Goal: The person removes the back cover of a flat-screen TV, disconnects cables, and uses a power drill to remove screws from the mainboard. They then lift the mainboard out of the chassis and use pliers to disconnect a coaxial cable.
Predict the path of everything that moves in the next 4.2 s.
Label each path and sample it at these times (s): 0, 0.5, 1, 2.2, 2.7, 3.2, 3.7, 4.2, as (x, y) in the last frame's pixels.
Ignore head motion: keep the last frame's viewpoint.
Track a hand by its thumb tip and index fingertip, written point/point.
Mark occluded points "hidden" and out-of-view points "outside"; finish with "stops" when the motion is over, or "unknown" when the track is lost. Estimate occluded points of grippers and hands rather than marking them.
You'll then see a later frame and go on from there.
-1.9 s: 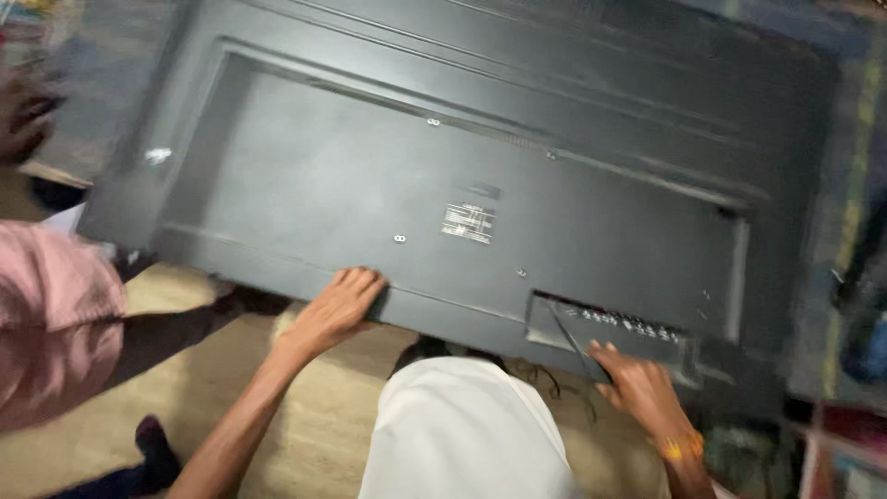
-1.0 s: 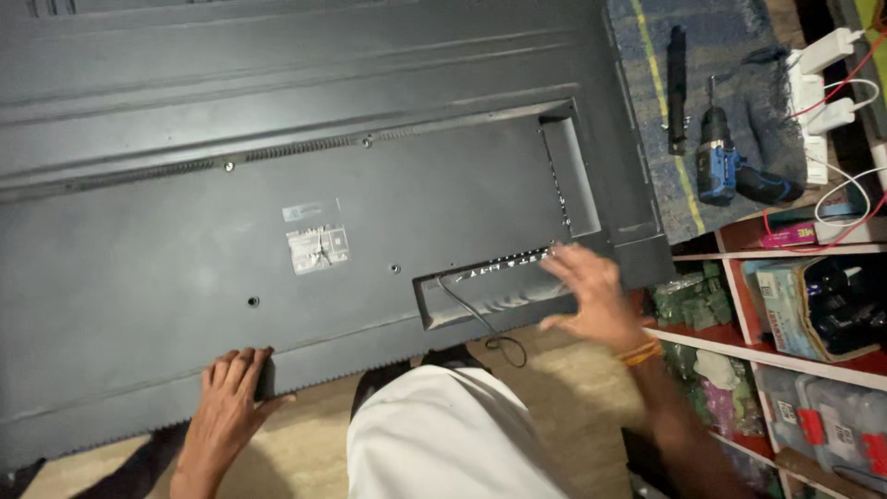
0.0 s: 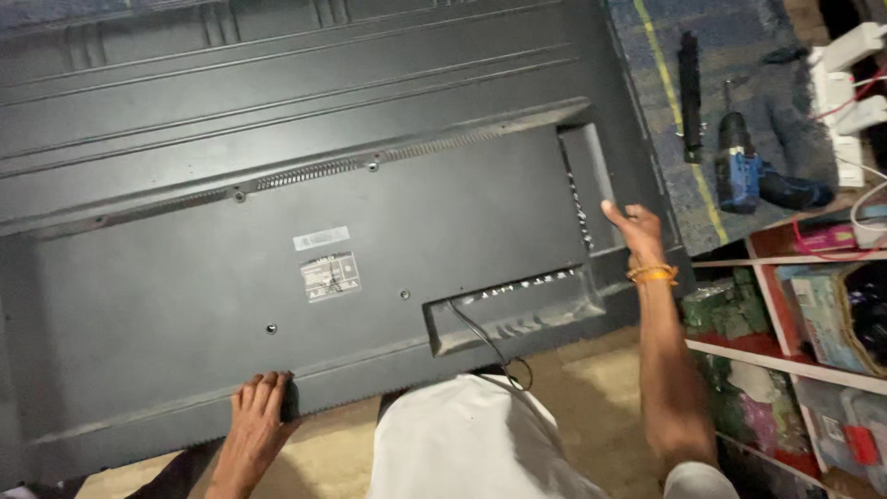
black TV back cover: (330, 283) (319, 269) (303, 217) (274, 128) (276, 132) (273, 142) stops
left hand: (300, 420)/(286, 369) (291, 424)/(267, 360) (269, 346)/(238, 288) (246, 238)/(216, 182) (263, 238)/(226, 186) (248, 295)/(221, 279) (310, 388)/(299, 368) (393, 396)/(390, 382)
right hand: (604, 204)/(626, 205) (595, 185)/(614, 188) (596, 113)/(609, 116) (526, 167)/(520, 110) (527, 145)/(521, 99) (525, 211)/(550, 180) (524, 210)/(550, 188) (547, 314)/(536, 322)

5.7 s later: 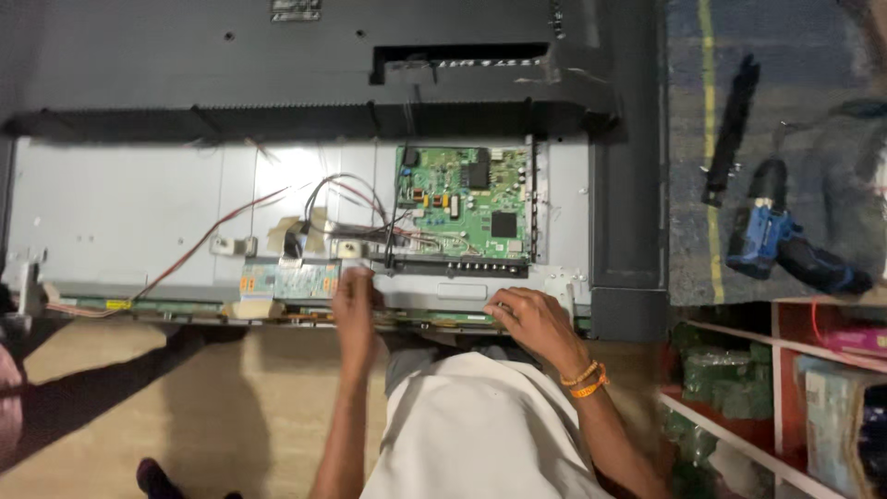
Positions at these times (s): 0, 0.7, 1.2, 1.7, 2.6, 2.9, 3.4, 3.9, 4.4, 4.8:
black TV back cover: (298, 49) (298, 49) (298, 49) (296, 48) (298, 71) stops
black power cord: (399, 194) (355, 188) (375, 167) (377, 172) (343, 182) (348, 187) stops
left hand: (364, 277)/(378, 283) (310, 218)/(301, 217) (374, 186)/(360, 190) (385, 198)/(378, 208) (343, 256)/(334, 267) (381, 278)/(373, 283) (404, 288)/(394, 291) (400, 291)/(390, 294) (391, 293)/(383, 296) (414, 285)/(397, 266)
right hand: (487, 309)/(493, 307) (468, 282)/(469, 276) (495, 135)/(502, 93) (497, 111)/(495, 80) (563, 153)/(567, 145) (564, 240)/(567, 228) (557, 247)/(557, 237) (453, 243)/(468, 240) (449, 233)/(463, 235) (454, 278)/(463, 279)

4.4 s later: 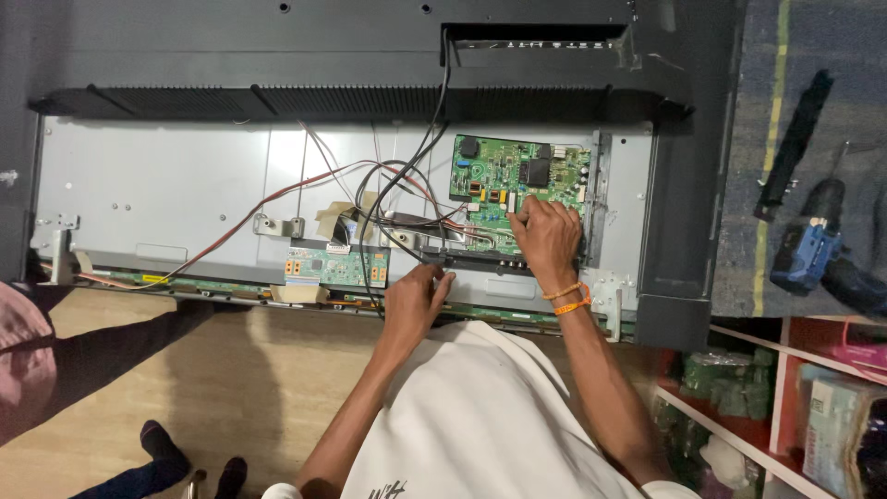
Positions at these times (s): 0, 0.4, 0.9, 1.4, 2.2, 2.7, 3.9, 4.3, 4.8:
black plastic port bracket strip: (597, 197) (597, 197) (607, 200) (595, 198) (592, 198) (592, 198) (583, 194) (586, 190) (652, 207)
left hand: (451, 273)/(440, 275) (474, 267)/(454, 245) (483, 266)/(462, 243) (464, 274)/(452, 246) (467, 286)/(464, 277) (557, 291)/(552, 283) (575, 256)/(564, 256) (582, 257)/(575, 251) (582, 272)/(575, 270)
right hand: (509, 215)/(525, 218) (516, 261)/(524, 263) (604, 259)/(600, 255) (580, 248)/(594, 243) (624, 247)/(623, 243) (584, 279)/(600, 263) (580, 253)/(583, 248) (577, 246)/(580, 245) (631, 258)/(629, 257)

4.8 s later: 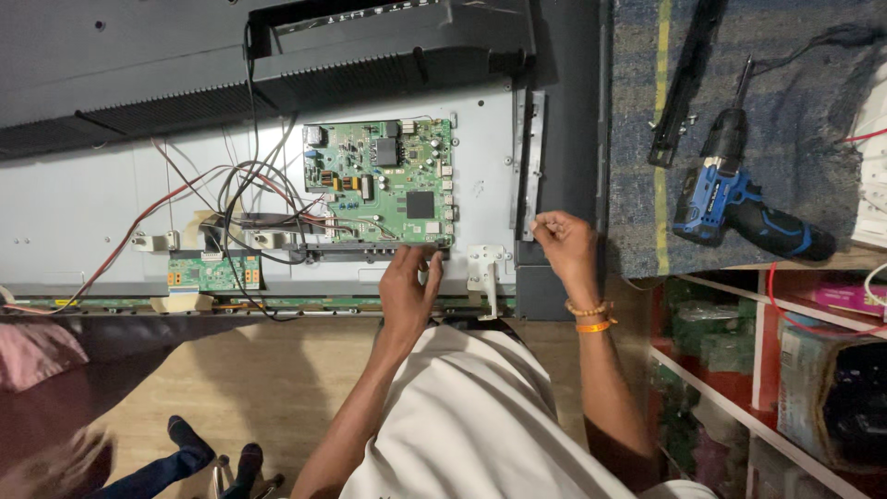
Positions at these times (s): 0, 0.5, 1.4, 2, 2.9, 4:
blue and black cordless drill: (718, 197) (718, 197) (689, 285) (587, 326) (542, 330) (472, 280)
black plastic port bracket strip: (528, 165) (511, 159) stops
left hand: (438, 255)/(434, 252) (432, 264)/(429, 260) (349, 234)/(281, 209) (440, 271)/(451, 275) (469, 258)/(482, 259) (460, 269)/(475, 275)
right hand: (530, 222)/(531, 220) (662, 231)/(683, 208) (644, 292)/(710, 270) (566, 345)/(585, 320) (544, 360)/(558, 334) (491, 317)/(482, 240)

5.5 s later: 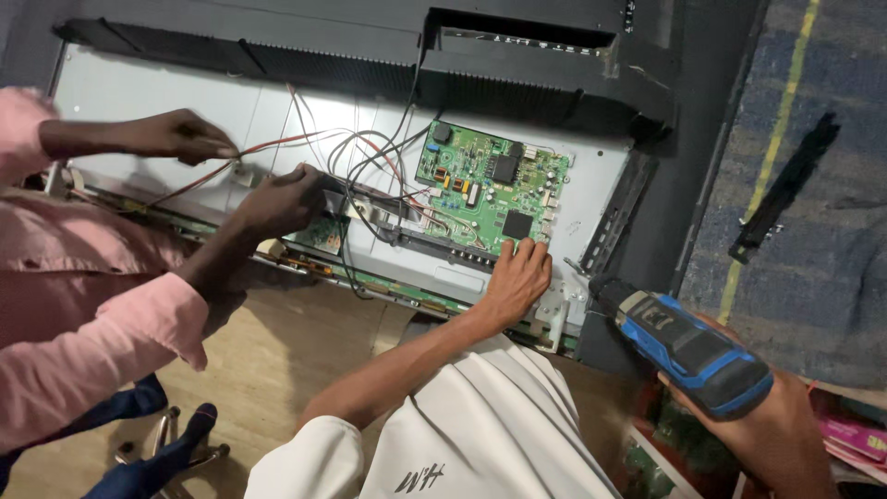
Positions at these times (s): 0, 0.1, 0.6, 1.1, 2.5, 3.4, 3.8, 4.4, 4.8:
blue and black cordless drill: (682, 349) (681, 349) (687, 357) (695, 350) (684, 248) (555, 206) (525, 193) (527, 192) (527, 124)
left hand: (532, 273)/(534, 260) (534, 272)/(535, 260) (537, 263)/(536, 252) (537, 257)/(537, 261) (551, 231)/(567, 242) (475, 194)/(487, 182) (465, 182)/(471, 172) (466, 177)/(477, 171) (473, 184)/(493, 183)
right hand: (670, 385)/(699, 323) (671, 384)/(699, 330) (675, 390)/(704, 331) (678, 382)/(713, 329) (653, 281)/(679, 263) (541, 242)/(563, 217) (515, 230)/(532, 187) (520, 227)/(537, 171) (536, 168)/(553, 132)

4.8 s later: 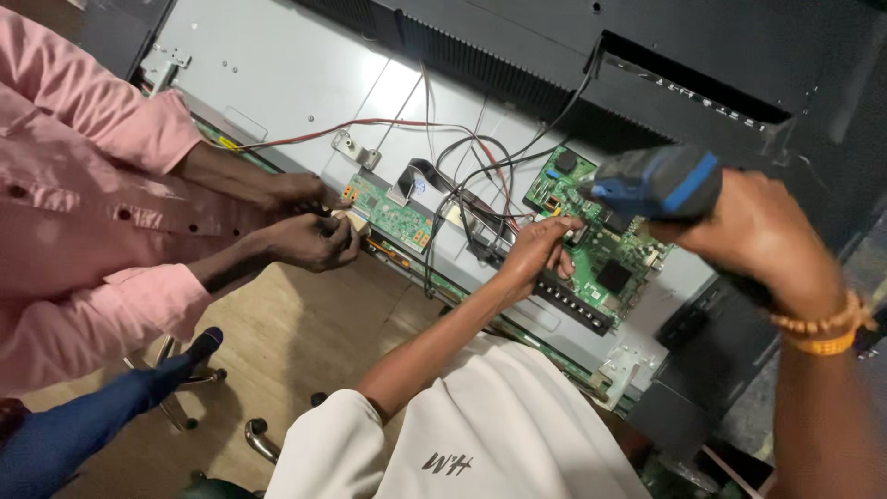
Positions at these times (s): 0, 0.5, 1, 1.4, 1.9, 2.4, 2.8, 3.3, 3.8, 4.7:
blue and black cordless drill: (654, 186) (618, 146) (605, 150) (596, 146) (609, 144) (616, 146) (622, 149) (611, 153) (619, 148) (640, 140)
left hand: (565, 220)/(582, 224) (524, 222)/(520, 201) (197, 190)/(216, 147) (258, 165)/(322, 83) (178, 189)/(208, 90) (181, 197)/(216, 106) (200, 224)/(240, 148) (218, 224)/(262, 152) (285, 233)/(209, 185) (511, 210)/(537, 224)
right hand: (652, 233)/(675, 202) (631, 200)/(655, 158) (622, 202)/(635, 157) (615, 195)/(622, 155) (628, 196)/(645, 162) (632, 202)/(653, 165) (629, 204)/(646, 163) (623, 207)/(639, 166) (628, 198)/(640, 151) (646, 193)/(650, 150)

